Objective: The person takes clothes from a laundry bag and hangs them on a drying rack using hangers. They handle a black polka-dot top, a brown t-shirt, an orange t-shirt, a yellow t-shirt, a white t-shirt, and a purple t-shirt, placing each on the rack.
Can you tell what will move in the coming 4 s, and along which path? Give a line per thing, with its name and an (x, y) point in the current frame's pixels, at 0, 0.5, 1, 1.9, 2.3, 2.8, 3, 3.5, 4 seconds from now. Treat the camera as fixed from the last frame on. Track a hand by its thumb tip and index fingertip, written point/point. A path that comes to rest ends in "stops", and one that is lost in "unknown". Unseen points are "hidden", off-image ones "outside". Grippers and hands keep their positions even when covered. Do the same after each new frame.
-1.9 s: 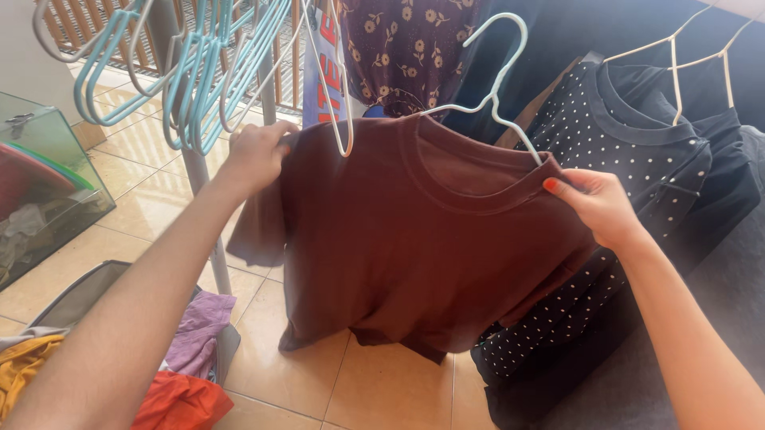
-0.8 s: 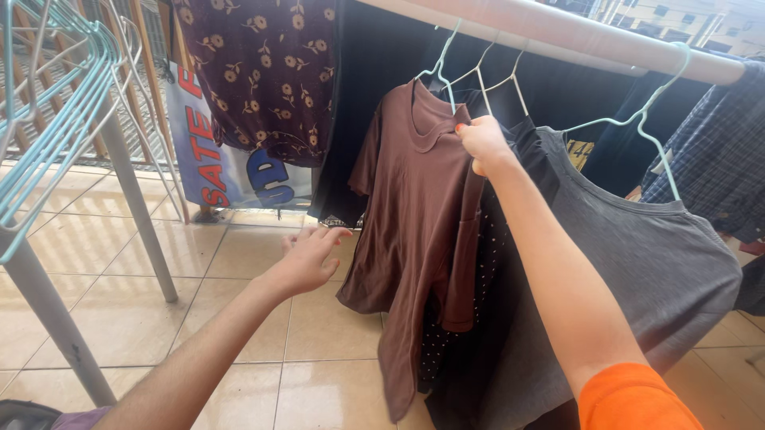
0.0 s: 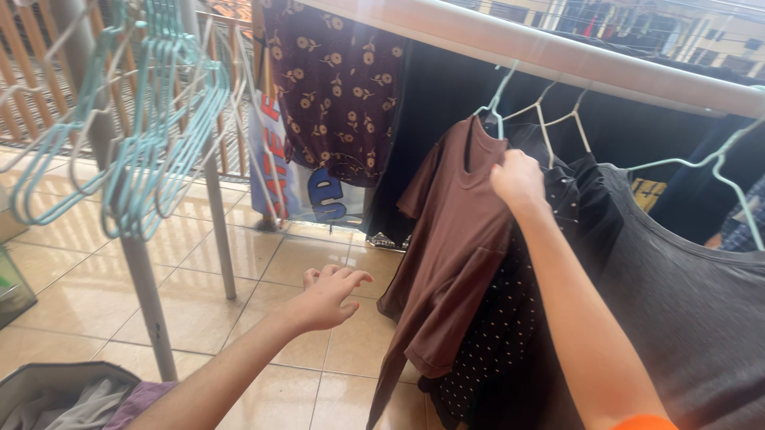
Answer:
brown t-shirt: (452, 245) (469, 262) (457, 275) stops
light blue hanger: (493, 109) (500, 117) (504, 135) stops
white wire hanger: hidden hidden hidden (285, 161) (302, 286) (287, 355) (269, 361) (252, 405) (239, 313)
left hand: (352, 307)/(368, 282) (328, 320)/(344, 295) (326, 320)/(344, 297) (191, 383)/(208, 356) (242, 381)/(225, 337) outside outside outside outside/(140, 397)
right hand: (496, 167)/(506, 163) (524, 191)/(533, 173) (569, 210)/(589, 181) (285, 156)/(285, 151) (310, 299)/(308, 292) (315, 354)/(311, 362) (295, 363)/(294, 374) (248, 396)/(253, 385) (233, 333)/(235, 320)

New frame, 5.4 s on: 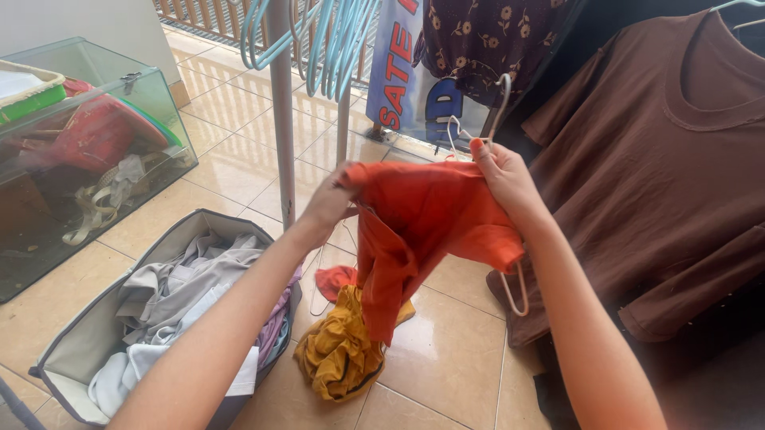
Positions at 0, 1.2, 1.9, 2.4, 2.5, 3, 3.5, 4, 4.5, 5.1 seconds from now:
orange t-shirt: (412, 227) (429, 203) (420, 266) (396, 275) (393, 275) (397, 278) (404, 289) (405, 251) (397, 252) (401, 260)
white wire hanger: (493, 161) (581, 124) (530, 219) (494, 268) (497, 274) (473, 280) (439, 290) (436, 237) (429, 206) (448, 218)
left hand: (365, 182)/(375, 175) (312, 107)/(323, 105) (330, 176)/(343, 177) (373, 195)/(350, 185) (382, 200)/(345, 180) (358, 180)/(350, 151) (384, 178)/(375, 183) (367, 127)/(368, 134) (416, 153)/(410, 162) (401, 158)/(400, 158)
right hand: (469, 147)/(466, 160) (558, 144)/(580, 142) (517, 198)/(537, 220) (518, 248)/(499, 251) (518, 260)/(500, 260) (498, 274)/(483, 270) (453, 275)/(443, 269) (455, 233)/(449, 227) (434, 188)/(427, 188) (462, 203)/(449, 202)

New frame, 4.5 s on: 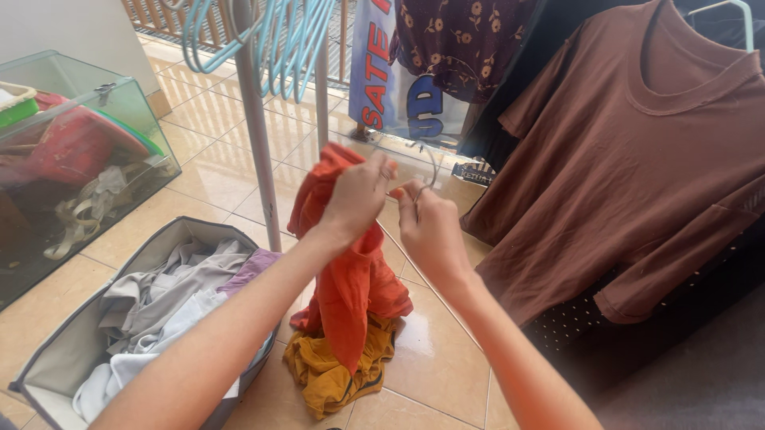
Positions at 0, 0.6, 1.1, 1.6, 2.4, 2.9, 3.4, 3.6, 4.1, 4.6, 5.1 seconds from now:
orange t-shirt: (347, 263) (346, 268) (341, 266) (344, 249) (366, 261) (364, 271) (383, 210) (372, 198) (356, 223) (367, 258) (366, 262)
white wire hanger: (400, 209) (418, 220) (411, 211) (437, 189) (373, 160) (359, 188) (400, 80) (403, 53) (422, 89) (360, 147) (365, 153)
left hand: (386, 156)/(383, 166) (371, 163)/(371, 163) (366, 162)/(363, 162) (356, 177)/(365, 167) (294, 188)/(300, 185) (281, 214)/(286, 208) (317, 119)/(311, 123) (327, 100)/(322, 101) (341, 124)/(342, 128) (282, 182)/(294, 183) (288, 184)/(297, 185)
right hand: (404, 191)/(398, 191) (431, 205)/(419, 204) (416, 188)/(406, 190) (442, 150)/(448, 147) (472, 254)/(472, 235) (481, 256)/(481, 244) (512, 147)/(511, 129) (514, 146)/(530, 117) (435, 219)/(437, 170) (499, 244)/(495, 231) (505, 260)/(501, 246)

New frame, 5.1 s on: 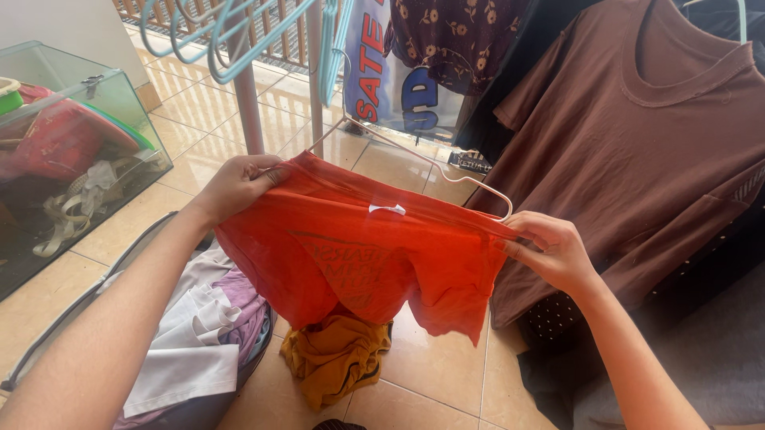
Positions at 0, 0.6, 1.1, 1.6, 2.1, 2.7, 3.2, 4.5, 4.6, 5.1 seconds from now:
orange t-shirt: (365, 251) (373, 259) (386, 272) (384, 231) (451, 165) (525, 194) (613, 95) (605, 116) stops
white wire hanger: (365, 141) (371, 146) (396, 161) (422, 116) outside (607, 46) outside hidden hidden hidden
yellow t-shirt: (335, 356) (335, 356) (335, 356) (335, 356) (335, 356) (335, 356) (335, 356) (340, 348) (335, 343) (335, 183)
left hand: (286, 171)/(294, 173) (275, 180)/(281, 172) (301, 172)/(297, 168) (339, 150)/(337, 143) (324, 69)/(327, 61) (327, 152)/(328, 141) (313, 174)/(316, 172) (277, 297)/(280, 294) (278, 298)/(281, 289) (369, 302)/(350, 254)
right hand: (502, 250)/(499, 235) (517, 228)/(510, 243) (493, 267)/(506, 278) (490, 175)/(488, 162) (588, 83)/(585, 72) (656, 121)/(659, 114) (707, 8)/(713, 3) (361, 349)/(368, 340) (356, 322)/(360, 319) (491, 84)/(452, 57)

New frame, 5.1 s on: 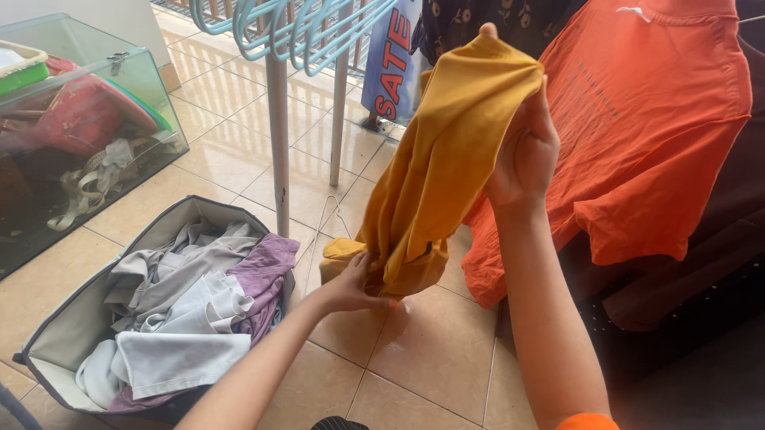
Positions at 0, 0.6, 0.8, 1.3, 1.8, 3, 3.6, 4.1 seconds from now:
white wire hanger: (332, 225) (332, 225) (332, 225) (332, 225) (332, 225) (332, 225) (359, 241) (413, 285)
yellow t-shirt: (436, 173) (376, 303) (472, 297) (559, 332) (478, 229) (357, 316) (342, 265) (359, 253)
left hand: (385, 300)/(368, 250) (389, 181)/(383, 166) (366, 234)/(354, 211) (339, 162)/(328, 118) (220, 78)/(240, 66) (363, 380)/(357, 379) (338, 257)/(338, 260) (349, 232)/(349, 229)
right hand: (542, 86)/(504, 55) (418, 193)/(413, 177) (504, 124)/(495, 122) (559, 154)/(556, 134) (630, 130)/(618, 116) (373, 283)/(358, 275) (359, 318)/(366, 312) (382, 293)/(399, 304)

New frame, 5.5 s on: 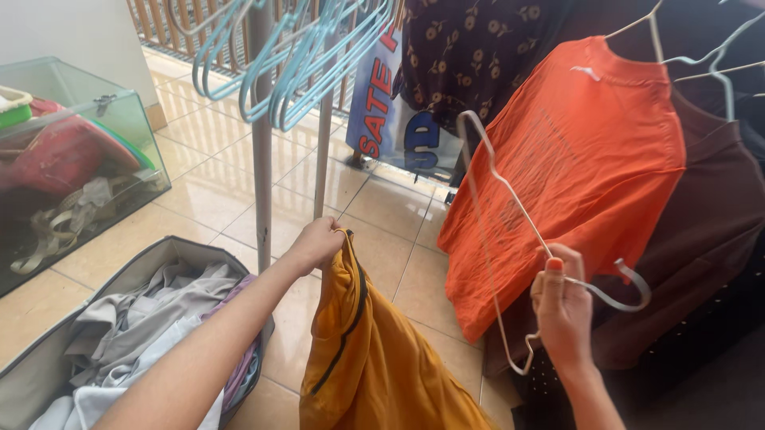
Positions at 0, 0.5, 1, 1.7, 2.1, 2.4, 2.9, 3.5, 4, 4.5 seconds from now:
white wire hanger: (526, 257) (476, 298) (458, 284) (513, 204) (464, 138) (406, 179) (371, 240) (425, 158) (453, 110) (448, 118)
yellow t-shirt: (377, 358) (340, 301) (345, 334) (380, 308) (352, 305) (359, 333) (391, 365) (400, 329) (407, 265) (411, 309)
left hand: (342, 235)/(344, 235) (388, 188)/(370, 175) (396, 180)/(381, 177) (405, 184)/(393, 171) (348, 162)/(339, 168) (274, 208)/(281, 211) (253, 255)/(257, 248) (331, 198)/(309, 205) (279, 166)/(296, 155) (303, 175)/(302, 178)
right hand: (547, 267)/(530, 262) (506, 272)/(488, 274) (447, 219)/(434, 226) (518, 153)/(511, 155) (414, 330)/(427, 302) (509, 294)/(515, 281) (549, 301)/(548, 308) (523, 221)/(517, 221) (561, 189)/(548, 200) (574, 185)/(577, 178)

